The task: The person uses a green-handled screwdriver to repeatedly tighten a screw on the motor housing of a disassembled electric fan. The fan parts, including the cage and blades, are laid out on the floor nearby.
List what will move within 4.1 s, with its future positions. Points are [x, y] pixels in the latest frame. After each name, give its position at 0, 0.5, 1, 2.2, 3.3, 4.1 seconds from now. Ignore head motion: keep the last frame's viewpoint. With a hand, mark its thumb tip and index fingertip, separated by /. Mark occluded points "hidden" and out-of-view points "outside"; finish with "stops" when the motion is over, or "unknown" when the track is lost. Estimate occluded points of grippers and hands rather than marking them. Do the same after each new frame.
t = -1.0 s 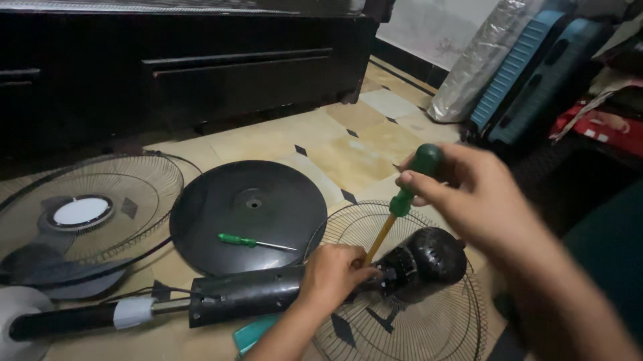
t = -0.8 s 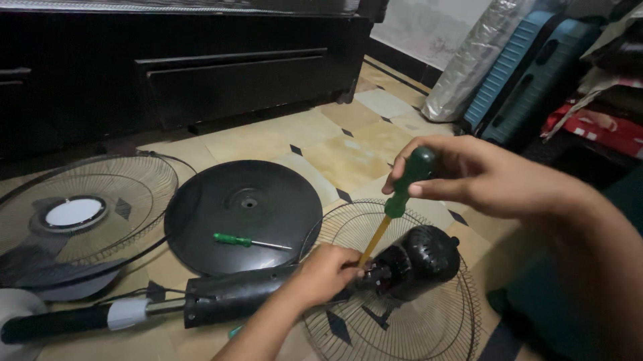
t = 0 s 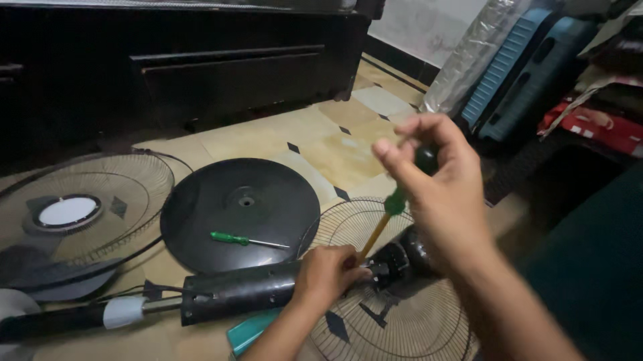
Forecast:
large green-handled screwdriver with yellow shaft: [394, 206] [379, 212] [373, 196] [468, 212] [381, 265] [383, 269]
black fan pole with motor housing: [257, 290] [257, 290] [253, 291] [260, 280] [244, 288] [245, 291]
left hand: [366, 276]/[355, 265] [361, 278]/[352, 267] [359, 274]/[349, 265] [217, 308]/[222, 267] [303, 306]/[302, 263] [307, 307]/[306, 264]
right hand: [380, 142]/[391, 133] [377, 133]/[374, 134] [348, 165]/[383, 168] [471, 179]/[486, 191] [395, 304]/[378, 276] [388, 297]/[388, 275]

